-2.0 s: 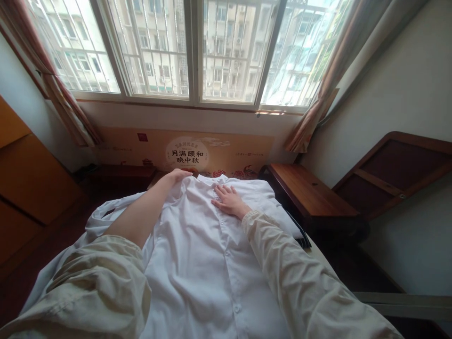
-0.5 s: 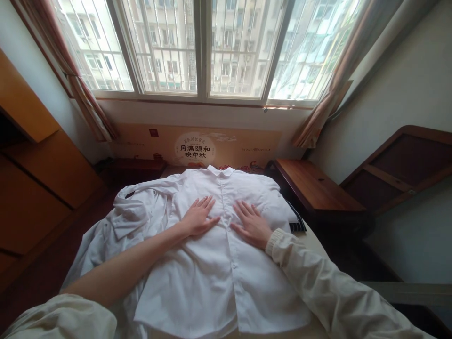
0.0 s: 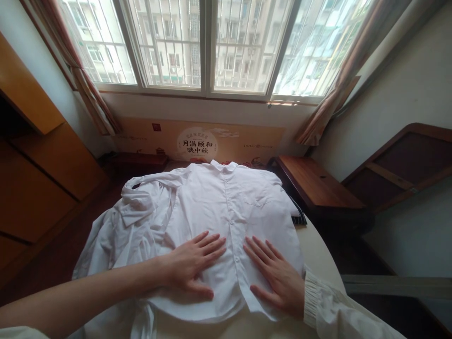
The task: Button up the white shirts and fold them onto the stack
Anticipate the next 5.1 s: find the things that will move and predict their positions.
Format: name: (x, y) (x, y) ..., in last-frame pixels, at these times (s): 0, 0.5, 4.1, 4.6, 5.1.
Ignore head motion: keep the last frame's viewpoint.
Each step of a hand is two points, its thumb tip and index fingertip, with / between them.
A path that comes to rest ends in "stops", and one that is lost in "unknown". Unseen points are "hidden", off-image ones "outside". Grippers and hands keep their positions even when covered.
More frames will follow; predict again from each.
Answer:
left hand: (211, 300)/(230, 251) (217, 251)/(228, 225) (136, 175)/(126, 172) unknown
right hand: (250, 288)/(243, 248) (242, 232)/(234, 214) (213, 201)/(213, 191) (174, 192)/(177, 181) (173, 193)/(178, 181)

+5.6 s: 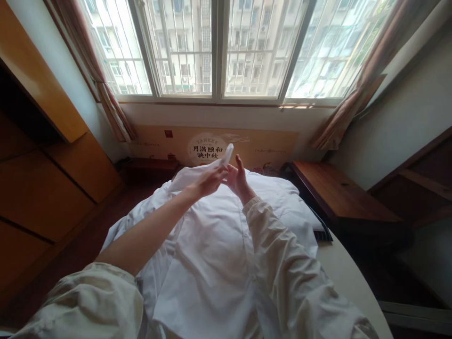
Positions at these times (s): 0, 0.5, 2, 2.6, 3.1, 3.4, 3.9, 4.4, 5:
white button-up shirt: (230, 237) (233, 241) (237, 238) stops
left hand: (220, 178)/(227, 179) (242, 194)/(249, 190) (196, 173)/(195, 174) (197, 175)/(199, 176) (202, 176)/(202, 174) (198, 172)/(201, 173) (195, 172)/(196, 173) (205, 174)/(201, 175) (203, 169)/(199, 174)
right hand: (230, 158)/(219, 163) (229, 176)/(234, 173) (283, 175)/(284, 179) (292, 172)/(294, 179) (302, 181)/(301, 185) (306, 176)/(308, 184) (302, 173)/(303, 178) (301, 182)/(300, 185) (300, 189)/(299, 188)

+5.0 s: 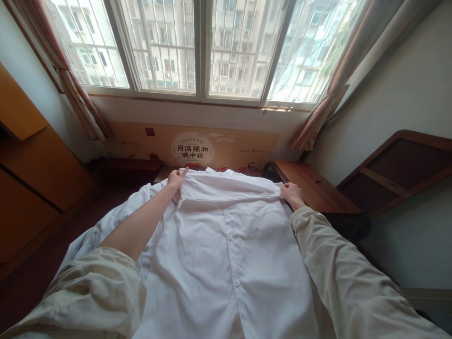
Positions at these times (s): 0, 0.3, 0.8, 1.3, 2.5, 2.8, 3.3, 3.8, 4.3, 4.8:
white button-up shirt: (225, 240) (224, 239) (217, 238) (216, 237) (218, 239) (220, 240) (223, 243) (224, 245) (216, 247) (216, 243)
left hand: (187, 170)/(183, 175) (195, 187)/(188, 174) (193, 188)/(189, 174) (194, 187)/(190, 189) (180, 214)/(174, 221) (178, 218)/(172, 224) (175, 218)/(169, 226) (182, 230)/(175, 227) (176, 255)/(171, 248) (170, 274)/(172, 271)
right hand: (282, 188)/(281, 187) (238, 178)/(238, 173) (191, 175)/(192, 174) (197, 167)/(199, 168) (192, 193)/(194, 182) (201, 194)/(203, 181) (221, 196)/(224, 185) (219, 197)/(221, 188) (178, 185)/(189, 177) (193, 175)/(194, 171)

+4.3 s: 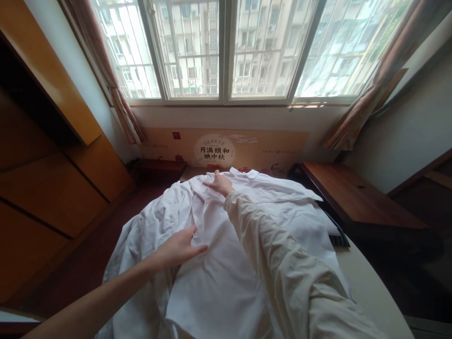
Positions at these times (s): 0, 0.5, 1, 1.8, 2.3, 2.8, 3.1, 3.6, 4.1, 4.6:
white button-up shirt: (240, 245) (241, 241) (258, 246) (266, 244) (266, 244) (266, 241) stops
left hand: (204, 246)/(200, 240) (200, 262)/(201, 260) (243, 286)/(230, 291) (274, 317)/(260, 320) (275, 313)/(263, 320) (262, 296)/(258, 245) unknown
right hand: (204, 184)/(213, 176) (218, 175)/(218, 171) (233, 175)/(234, 176) unknown

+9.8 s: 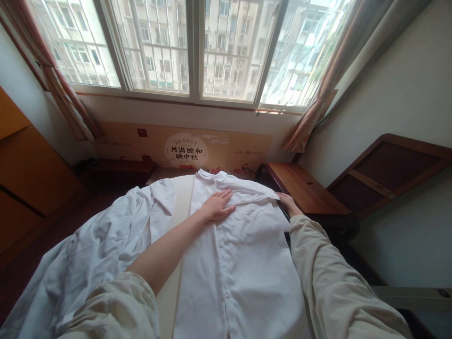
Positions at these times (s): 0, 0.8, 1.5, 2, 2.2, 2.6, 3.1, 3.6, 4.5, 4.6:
left hand: (235, 208)/(235, 194) (236, 207)/(234, 194) (235, 207)/(234, 194) (224, 186)/(230, 194) (230, 189)/(228, 190) (235, 197)/(233, 199) (221, 182)/(227, 185) (169, 179)/(187, 183) (184, 195)/(190, 194) (189, 207)/(193, 198)

